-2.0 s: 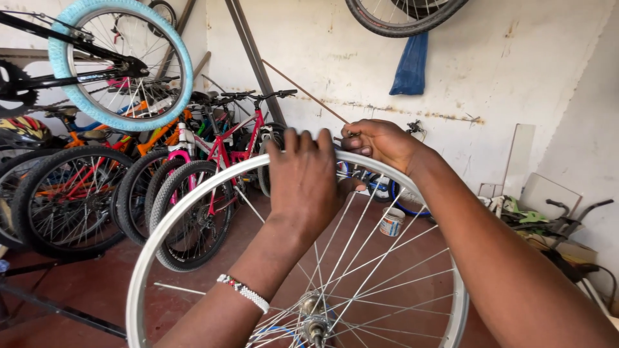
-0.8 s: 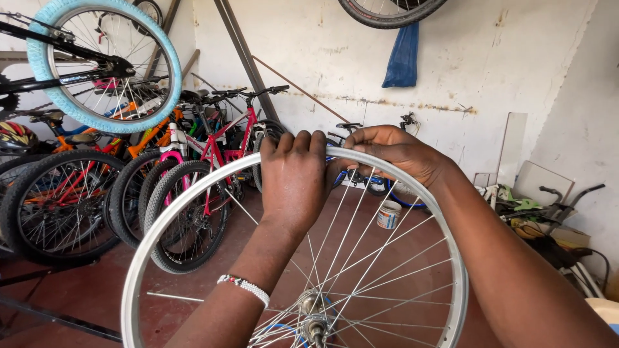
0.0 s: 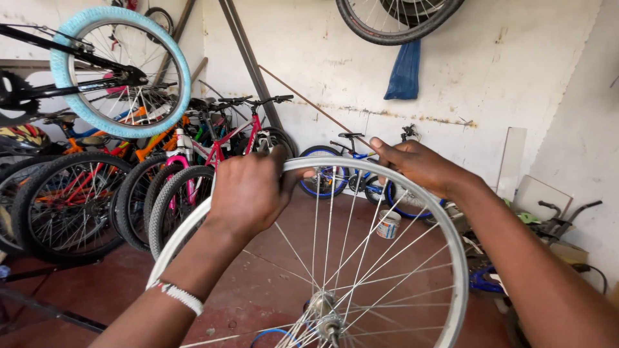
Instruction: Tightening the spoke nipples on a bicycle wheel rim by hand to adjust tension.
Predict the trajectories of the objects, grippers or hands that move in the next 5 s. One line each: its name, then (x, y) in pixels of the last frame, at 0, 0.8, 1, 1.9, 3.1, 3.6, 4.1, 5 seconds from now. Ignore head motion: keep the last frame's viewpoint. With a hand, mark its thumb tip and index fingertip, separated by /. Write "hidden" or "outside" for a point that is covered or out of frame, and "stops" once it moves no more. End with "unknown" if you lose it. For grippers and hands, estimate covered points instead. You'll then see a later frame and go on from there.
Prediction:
silver spoked bicycle wheel without tire: (317, 303) (303, 297) (302, 298) stops
small thin metal tool: (365, 142) (334, 141) (335, 141) (328, 143) (328, 142) (331, 141) stops
left hand: (299, 174)/(275, 168) (299, 167)/(312, 169) (304, 167)/(302, 170) (293, 166)/(299, 171) (305, 165)/(315, 170) (303, 169)/(308, 172) (226, 178)/(234, 170) (336, 167)/(329, 169)
right hand: (382, 143)/(386, 181) (339, 145)/(343, 162) (339, 145)/(342, 161) (339, 145)/(345, 166) (338, 144)/(343, 165) (340, 144)/(344, 163) (339, 144)/(347, 168) (342, 143)/(343, 164)

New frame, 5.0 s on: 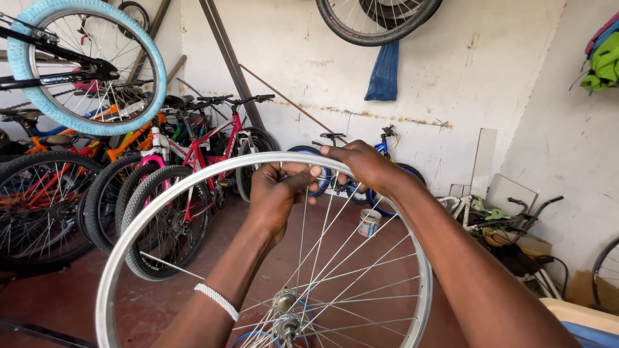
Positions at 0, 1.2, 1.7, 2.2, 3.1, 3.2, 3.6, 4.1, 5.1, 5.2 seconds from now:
small thin metal tool: (318, 144) (319, 143) (319, 143) (319, 144) hidden hidden hidden (336, 125) hidden hidden
left hand: (318, 171)/(312, 173) (319, 175)/(311, 176) (307, 175)/(311, 166) (254, 181)/(259, 171) (281, 181)/(276, 143) (284, 181)/(273, 145) (291, 166)/(272, 144) (314, 182)/(274, 164) (307, 170)/(271, 162) (309, 171)/(270, 162)
right hand: (325, 147)/(326, 168) (321, 147)/(322, 166) (329, 146)/(329, 170) (329, 146)/(332, 170) (314, 154)/(308, 141) (299, 155)/(291, 145) (298, 153)/(288, 156) (336, 116)/(333, 122) (323, 158)/(312, 155) (323, 155)/(313, 153)

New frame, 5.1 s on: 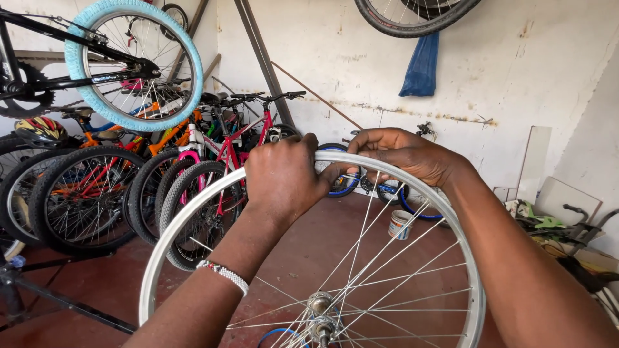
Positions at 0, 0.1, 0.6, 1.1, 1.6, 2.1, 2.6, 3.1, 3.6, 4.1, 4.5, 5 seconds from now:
left hand: (345, 170)/(309, 161) (347, 171)/(308, 161) (338, 169)/(306, 161) (263, 186)/(234, 203) (283, 177)/(301, 176) (299, 172)/(295, 178) (294, 170)/(295, 171) (285, 171)/(297, 168) (292, 173)/(305, 171) (299, 172)/(293, 175) (283, 170)/(297, 168) (287, 169)/(297, 169)
right hand: (363, 157)/(351, 154) (363, 154)/(351, 152) (379, 143)/(368, 145) (333, 143)/(344, 169) (322, 150)/(335, 175) (321, 150)/(337, 174) (327, 149)/(337, 171) (332, 153)/(340, 172) (328, 152)/(339, 173) (328, 149)/(338, 171) (337, 119)/(358, 169) (344, 133)/(353, 162)

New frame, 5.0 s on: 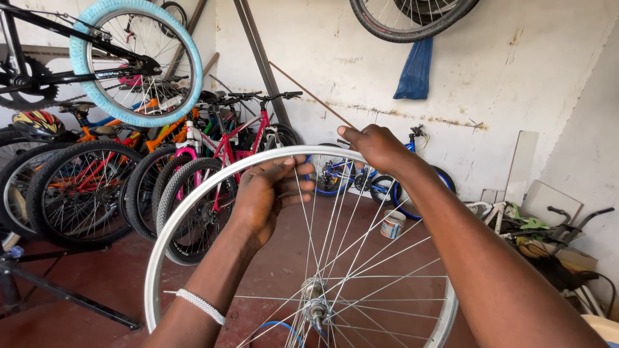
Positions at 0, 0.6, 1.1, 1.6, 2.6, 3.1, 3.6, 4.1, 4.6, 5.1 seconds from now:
left hand: (294, 161)/(303, 162) (297, 166)/(292, 169) (256, 168)/(268, 178) (255, 194)/(262, 206) (324, 163)/(325, 160) (317, 163)/(327, 159) (317, 163)/(329, 161) (327, 163)/(318, 161) (324, 161)/(326, 160) (321, 161)/(324, 163)

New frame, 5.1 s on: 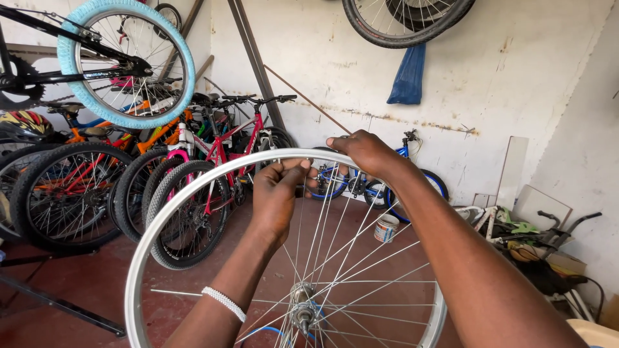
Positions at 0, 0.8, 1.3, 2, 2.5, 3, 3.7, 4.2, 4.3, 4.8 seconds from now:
left hand: (306, 164)/(310, 166) (309, 168)/(308, 165) (279, 176)/(272, 170) (328, 163)/(339, 184) (337, 168)/(333, 171) (333, 168)/(339, 174) (331, 167)/(342, 172) (338, 169)/(331, 174) (339, 171)/(331, 177) (326, 168)/(339, 174)

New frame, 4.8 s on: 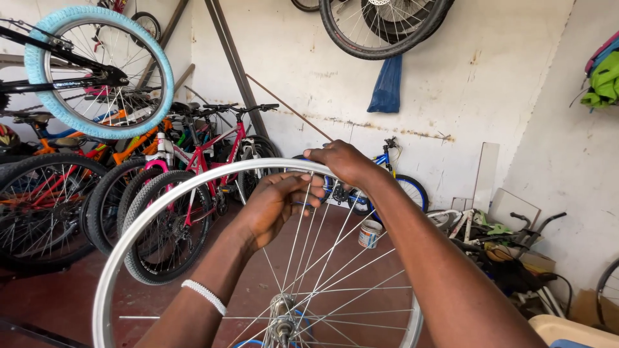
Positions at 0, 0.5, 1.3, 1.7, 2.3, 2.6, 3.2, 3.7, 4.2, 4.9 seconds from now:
silver spoked bicycle wheel without tire: (273, 310) (274, 310) (277, 311) (281, 311) (287, 306) (286, 305) (279, 313) (281, 307) (278, 312) (270, 309)
left hand: (308, 177)/(320, 182) (321, 180)/(317, 178) (253, 188)/(253, 182) (272, 190)/(251, 162) (276, 176)/(256, 167) (287, 176)/(254, 166) (296, 180)/(273, 163) (296, 173)/(273, 163) (309, 191)/(287, 162) (316, 178)/(287, 164)
right hand: (309, 156)/(321, 173) (308, 153)/(320, 170) (309, 153)/(319, 178) (308, 152)/(315, 178) (277, 160)/(263, 155) (277, 138)/(272, 149) (292, 137)/(287, 148) (309, 158)/(298, 158) (306, 140)/(306, 151) (330, 159)/(317, 160)

